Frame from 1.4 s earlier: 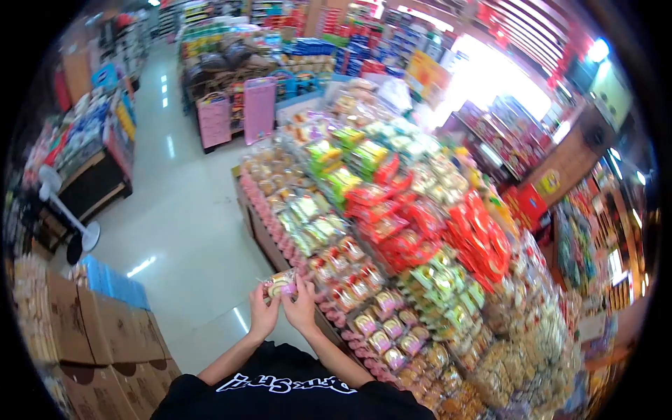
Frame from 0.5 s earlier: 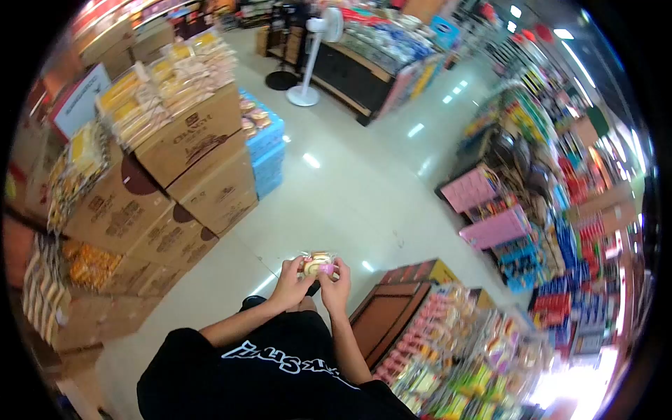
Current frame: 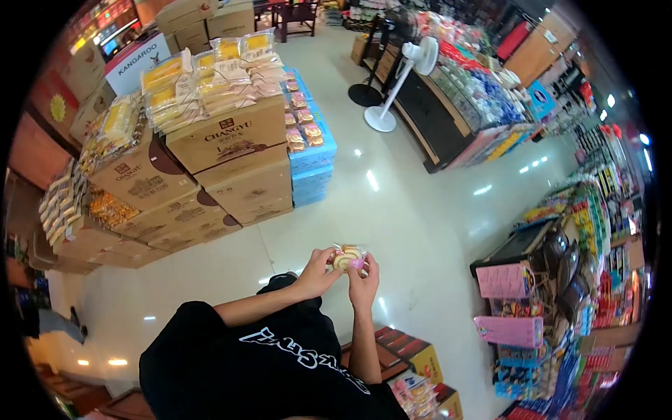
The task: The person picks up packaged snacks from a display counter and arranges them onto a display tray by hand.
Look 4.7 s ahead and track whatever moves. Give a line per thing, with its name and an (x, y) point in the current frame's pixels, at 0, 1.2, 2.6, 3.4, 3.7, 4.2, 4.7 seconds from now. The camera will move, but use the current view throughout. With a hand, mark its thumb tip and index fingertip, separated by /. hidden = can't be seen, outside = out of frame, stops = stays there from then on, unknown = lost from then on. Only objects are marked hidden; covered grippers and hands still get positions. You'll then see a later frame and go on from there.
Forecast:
pink-wrapped swirl cake: (349, 258) (369, 116) (336, 71) (293, 84) (280, 89) stops
left hand: (342, 270)/(336, 250) (371, 117)/(358, 113) (340, 71)/(328, 76) (298, 83)/(295, 89) (285, 80)/(279, 90) (299, 85)/(295, 91) (421, 167)/(423, 167)
right hand: (352, 263)/(365, 253) (372, 117)/(374, 112) (339, 70)/(335, 66) (296, 81)/(289, 80) (282, 90)/(276, 90) (280, 90)/(272, 89) (311, 103)/(303, 100)

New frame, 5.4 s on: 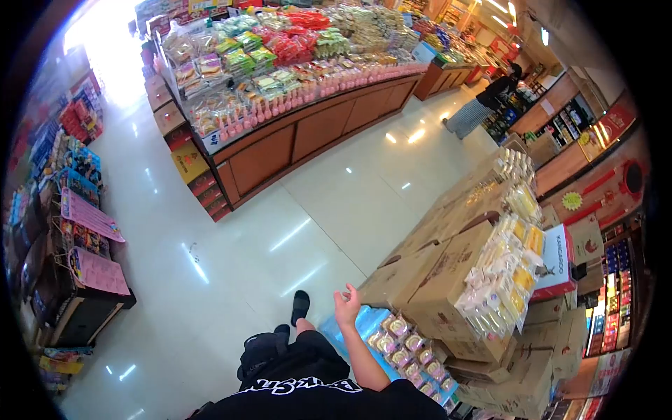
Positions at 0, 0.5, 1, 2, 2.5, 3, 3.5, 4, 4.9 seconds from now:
left hand: (239, 352)/(239, 356) (249, 314)/(248, 318) (260, 270)/(259, 276) (238, 212)/(235, 218) (344, 40)/(346, 43) (379, 5)/outside (360, 63)/(356, 63) (349, 63)/(345, 66) (349, 64)/(343, 68)
right hand: (335, 292)/(347, 285) (348, 239)/(359, 233) (357, 215)/(365, 212) (321, 133)/(329, 134) (353, 104)/(356, 104) (367, 102)/(372, 103) (370, 75)/(374, 77) (359, 62)/(363, 62) (353, 61)/(353, 60)

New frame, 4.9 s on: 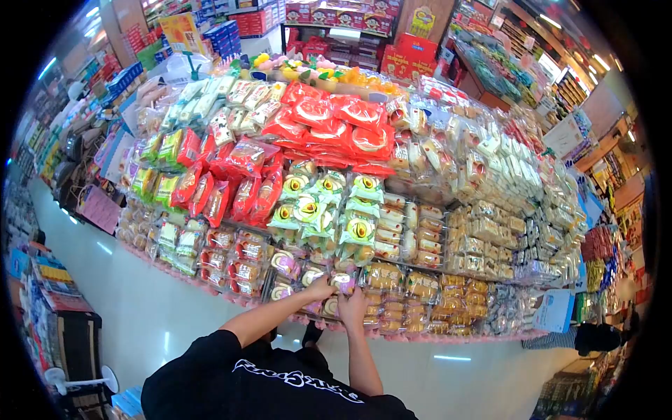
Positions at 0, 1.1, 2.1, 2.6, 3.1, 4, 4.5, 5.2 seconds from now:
pink-wrapped swirl cake: (342, 281) (219, 314) (135, 371) (113, 362) (105, 371) (81, 360) (76, 369) (93, 411)
left hand: (336, 289)/(332, 282) (218, 324)/(212, 313) (129, 374)/(133, 380) (105, 363)/(109, 371) (99, 375)/(103, 380) (74, 361)/(79, 368) (70, 370)/(74, 377) (87, 412)/(93, 418)
right hand: (341, 295)/(354, 288) (211, 321)/(218, 314) (153, 360)/(156, 359) (135, 354)/(138, 352) (116, 364)/(120, 364) (72, 355)/(72, 354) (70, 368)/(70, 367) (88, 412)/(89, 415)

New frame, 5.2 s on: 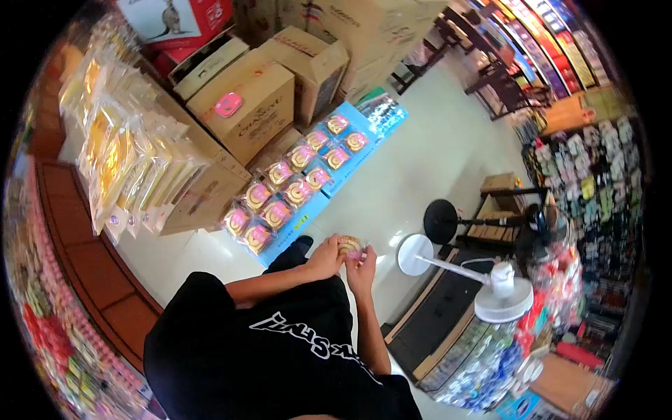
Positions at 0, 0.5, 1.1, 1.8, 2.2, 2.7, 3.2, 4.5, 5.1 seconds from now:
pink-wrapped swirl cake: (350, 249) (324, 188) (315, 175) stops
left hand: (344, 256)/(339, 238) (327, 196)/(314, 193) (320, 180)/(304, 176) (281, 265)/(274, 262) (238, 351)/(237, 347) (208, 353)/(210, 349) (137, 332)/(139, 329) (70, 299)/(73, 298) (42, 292)/(46, 292)
right hand: (349, 255)/(367, 244) (334, 189)/(337, 173) (320, 170)/(319, 156) (300, 203)/(301, 185) (239, 297)/(233, 282) (203, 334)/(196, 322) (137, 293)/(134, 280) (67, 276)/(67, 268) (45, 288)/(45, 286)

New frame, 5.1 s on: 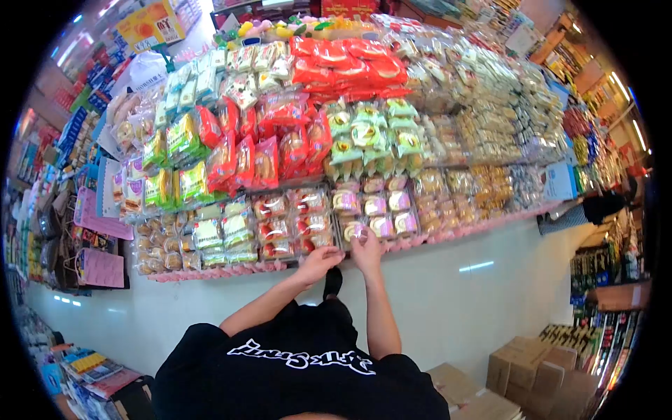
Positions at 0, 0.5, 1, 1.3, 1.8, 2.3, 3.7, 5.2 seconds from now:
pink-wrapped swirl cake: (345, 202) (345, 198) (362, 198) (369, 202) (241, 279) (171, 379) outside outside
left hand: (340, 260)/(339, 253) (357, 199)/(343, 198) (369, 196)/(351, 196) (371, 212)/(352, 197) (241, 297)/(216, 288) (172, 384)/(164, 387) outside outside
right hand: (355, 236)/(362, 228) (348, 203)/(356, 197) (360, 204)/(360, 203) (371, 211)/(374, 203) (252, 280)/(248, 264) (175, 380)/(166, 368) outside outside

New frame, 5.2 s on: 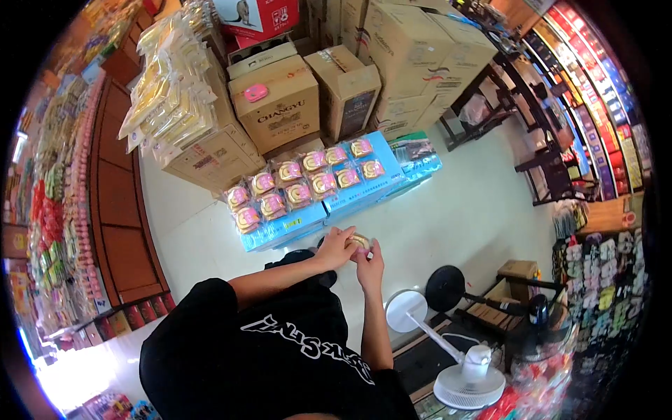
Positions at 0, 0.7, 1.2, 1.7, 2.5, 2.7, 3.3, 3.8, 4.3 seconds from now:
pink-wrapped swirl cake: (359, 245) (352, 176) (317, 176) (252, 192) (234, 194) stops
left hand: (355, 246)/(353, 228) (346, 176)/(338, 163) (313, 180)/(301, 177) (251, 194)/(242, 193) (229, 196)/(219, 196) (228, 197)/(216, 197) (321, 176)/(314, 172) (373, 173)/(361, 168) (362, 173)/(351, 163)
right hand: (362, 251)/(377, 239) (357, 178)/(362, 168) (324, 175)/(322, 164) (258, 192)/(259, 178) (238, 194)/(241, 187) (241, 195)/(243, 186) (337, 173)/(338, 168) (376, 168)/(380, 164) (364, 169)/(366, 167)

